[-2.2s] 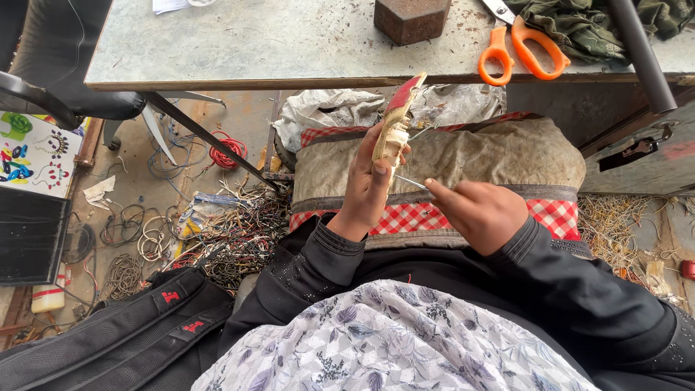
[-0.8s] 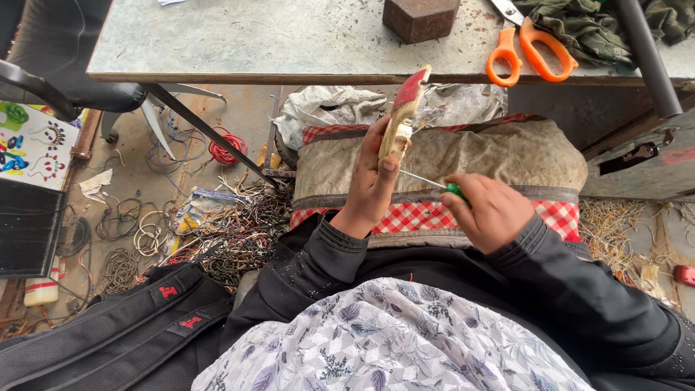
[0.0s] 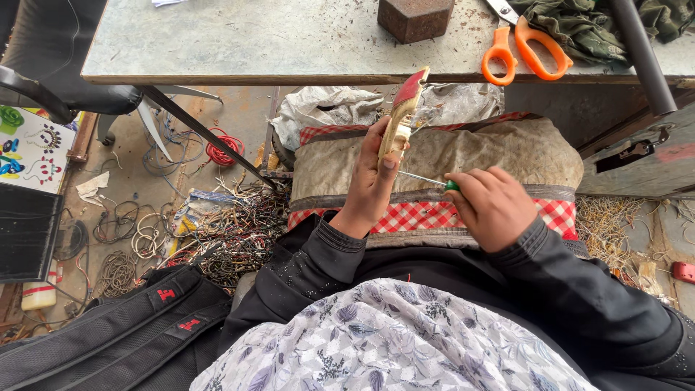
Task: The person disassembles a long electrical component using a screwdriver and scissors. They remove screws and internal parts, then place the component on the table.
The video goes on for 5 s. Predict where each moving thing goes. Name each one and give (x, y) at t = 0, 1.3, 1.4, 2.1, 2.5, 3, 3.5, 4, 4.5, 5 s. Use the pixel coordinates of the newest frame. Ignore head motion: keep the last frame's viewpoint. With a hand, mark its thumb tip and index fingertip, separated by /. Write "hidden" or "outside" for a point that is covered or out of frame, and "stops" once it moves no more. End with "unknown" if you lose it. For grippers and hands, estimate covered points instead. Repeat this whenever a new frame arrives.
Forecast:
cream and red power strip casing: (401, 123) (405, 125) (402, 124) (402, 124) (400, 123) (398, 121) (385, 147) (356, 138) (361, 140) (371, 140)
green-handled screwdriver: (446, 185) (441, 184) (444, 185) (442, 182) (443, 188) (456, 173) (443, 206) (431, 200) (431, 210) (435, 190)
left hand: (391, 160)/(393, 119) (396, 159)/(400, 120) (394, 160)/(397, 118) (394, 158)/(395, 117) (393, 157)/(396, 116) (392, 153)/(391, 113) (349, 137)/(411, 122) (313, 137)/(378, 112) (319, 148)/(385, 116) (349, 169)/(388, 120)
right hand: (450, 196)/(448, 172) (455, 193)/(449, 180) (452, 196)/(448, 178) (448, 193)/(442, 170) (443, 199)/(443, 175) (454, 184)/(458, 169) (440, 206)/(433, 187) (435, 215)/(425, 190) (442, 206)/(420, 205) (439, 206)/(432, 183)

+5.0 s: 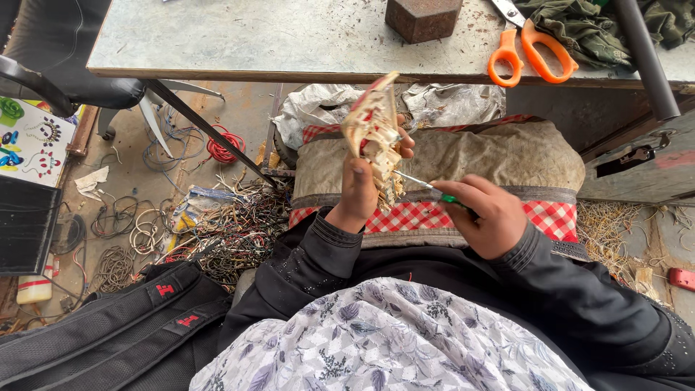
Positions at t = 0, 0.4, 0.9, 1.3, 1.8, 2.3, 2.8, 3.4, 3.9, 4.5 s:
cream and red power strip casing: (376, 139) (385, 133) (399, 128) (407, 127) (443, 148) (451, 135) (382, 128) (391, 136) (380, 137) (374, 131)
green-handled screwdriver: (439, 191) (432, 185) (440, 183) (458, 185) (458, 191) (467, 184) (440, 190) (451, 179) (451, 176) (456, 175)
left hand: (354, 168)/(393, 120) (371, 164)/(386, 116) (387, 162)/(401, 119) (399, 165)/(405, 125) (434, 193)/(427, 138) (441, 185)/(435, 126) (386, 144)/(396, 114) (419, 164)/(421, 128) (409, 156)/(413, 123) (403, 147)/(403, 116)
right hand: (443, 207)/(436, 184) (448, 201)/(439, 180) (452, 193)/(449, 183) (440, 192)/(440, 185) (440, 193)/(439, 184) (446, 188)/(450, 177) (435, 205)/(426, 173) (455, 192)/(441, 166) (460, 192)/(444, 165) (457, 190)/(451, 164)

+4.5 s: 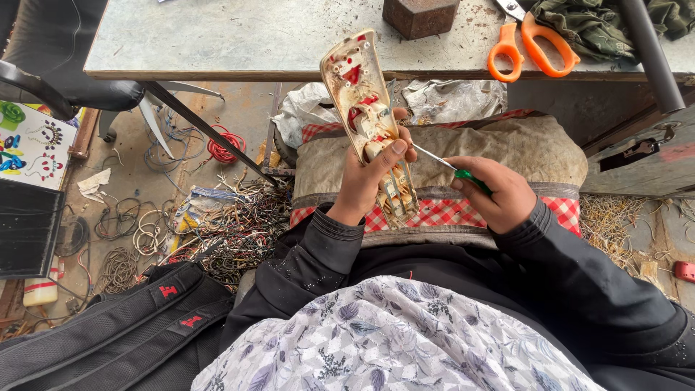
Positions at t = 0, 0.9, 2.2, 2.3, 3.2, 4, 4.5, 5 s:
cream and red power strip casing: (371, 128) (366, 127) (387, 128) (389, 127) (405, 123) (420, 124) (438, 133) (402, 128)
green-handled screwdriver: (456, 171) (473, 164) (450, 192) (450, 185) (450, 180) (462, 174) (453, 184) (454, 182)
left hand: (401, 143)/(401, 113) (391, 144)/(403, 117) (371, 157)/(406, 120) (377, 156)/(406, 124) (395, 158)/(415, 128) (417, 164)/(415, 122) (437, 179)/(425, 132) (400, 150)/(409, 120)
right hand: (457, 186)/(451, 160) (476, 177)/(464, 153) (460, 192)/(441, 189) (459, 197)/(446, 177) (455, 191)/(450, 171) (444, 185)/(444, 171) (436, 187)/(435, 174) (431, 189)/(429, 181)

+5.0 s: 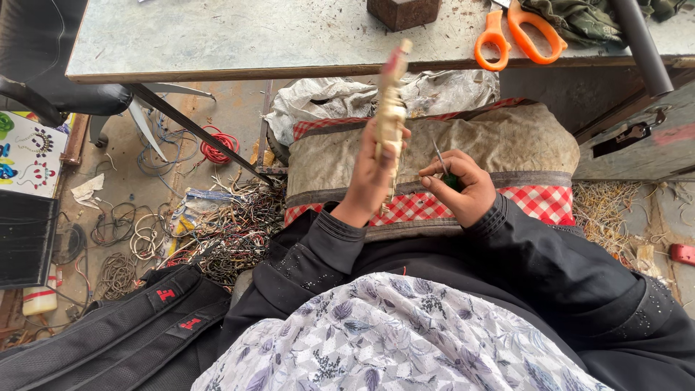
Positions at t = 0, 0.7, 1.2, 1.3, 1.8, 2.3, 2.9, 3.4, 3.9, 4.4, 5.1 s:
cream and red power strip casing: (391, 122) (392, 132) (407, 133) (410, 134) (400, 133) (390, 118) (426, 129) (410, 116) (377, 117) (353, 114) (349, 120)
green-handled screwdriver: (447, 175) (429, 198) (435, 193) (434, 189) (408, 187) (427, 186) (448, 182) (483, 173) (499, 177) (490, 157) (440, 165)
small cream socket block: hidden hidden hidden hidden hidden hidden hidden (449, 160) (456, 165) (458, 141) (441, 29)
left hand: (389, 145)/(399, 113) (369, 143)/(414, 123) (393, 156)/(422, 131) (396, 155)/(425, 135) (390, 159)/(402, 133) (385, 141)/(409, 115) (416, 160)/(425, 125) (398, 145)/(423, 113) (352, 130)/(401, 103) (318, 122)/(387, 98) (310, 113)/(380, 93)
right hand: (424, 183)/(422, 175) (420, 203)/(407, 165) (423, 200)/(417, 169) (423, 196)/(419, 171) (418, 183)/(413, 175) (429, 190)/(434, 160) (425, 181)/(439, 141) (450, 179)/(450, 140) (465, 186)/(468, 148) (467, 156)/(477, 120) (408, 170)/(401, 152)

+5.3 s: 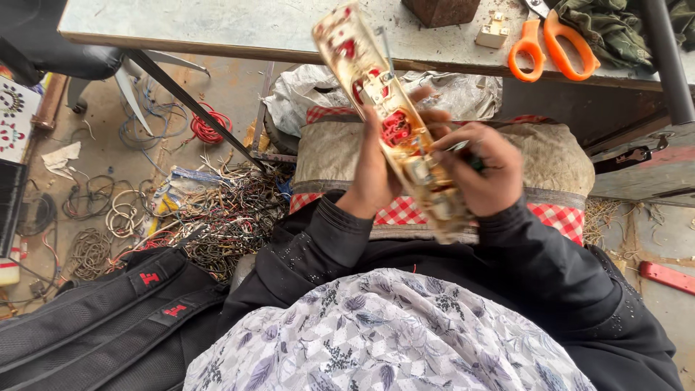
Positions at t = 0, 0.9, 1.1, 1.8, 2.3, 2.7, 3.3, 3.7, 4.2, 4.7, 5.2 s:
cream and red power strip casing: (391, 119) (352, 87) (351, 87) (325, 94) (359, 105) (408, 96) (423, 90) (426, 89) (436, 87) (430, 85) (417, 83)
green-handled screwdriver: (474, 160) (447, 201) (444, 201) (445, 208) (451, 206) (436, 177) (431, 178) (455, 191) (454, 191) (453, 189) (440, 172)
left hand: (362, 108)/(432, 92) (312, 122)/(400, 93) (311, 124)/(397, 89) (309, 153)/(400, 99) (356, 175)/(410, 115) (391, 150)/(422, 125) (395, 152)/(424, 117) (408, 138)/(425, 109) (414, 147)/(426, 104) (408, 138)/(424, 107) (400, 133)/(413, 104)
right hand: (431, 156)/(435, 145) (457, 214)/(433, 182) (457, 212)/(430, 186) (468, 204)/(432, 200) (462, 206)/(433, 192) (461, 206)/(440, 175) (450, 207)/(435, 173) (447, 205)/(439, 171) (447, 203)/(434, 172) (462, 187)/(441, 178) (462, 193)/(450, 167)

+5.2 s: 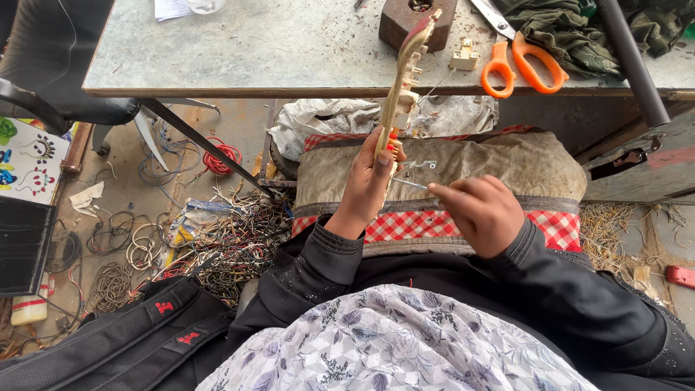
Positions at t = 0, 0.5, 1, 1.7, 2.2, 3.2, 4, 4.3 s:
cream and red power strip casing: (399, 109) (430, 110) (400, 104) (400, 106) (396, 113) (391, 113) (398, 114) (402, 117)
green-handled screwdriver: (427, 188) (448, 194) (446, 191) (445, 195) (447, 193) (442, 195) (449, 193) (473, 220)
left hand: (384, 155)/(398, 127) (405, 172)/(403, 129) (392, 158)/(398, 124) (391, 155)/(397, 125) (387, 153)/(406, 126) (379, 150)/(406, 125) (386, 152)/(412, 127) (390, 153)/(419, 131)
right hand: (450, 208)/(435, 183) (451, 204)/(455, 194) (452, 201)/(446, 183) (451, 204)/(448, 185) (448, 202)/(447, 185) (446, 205)/(440, 184) (459, 199)/(439, 161) (462, 180)/(456, 164)

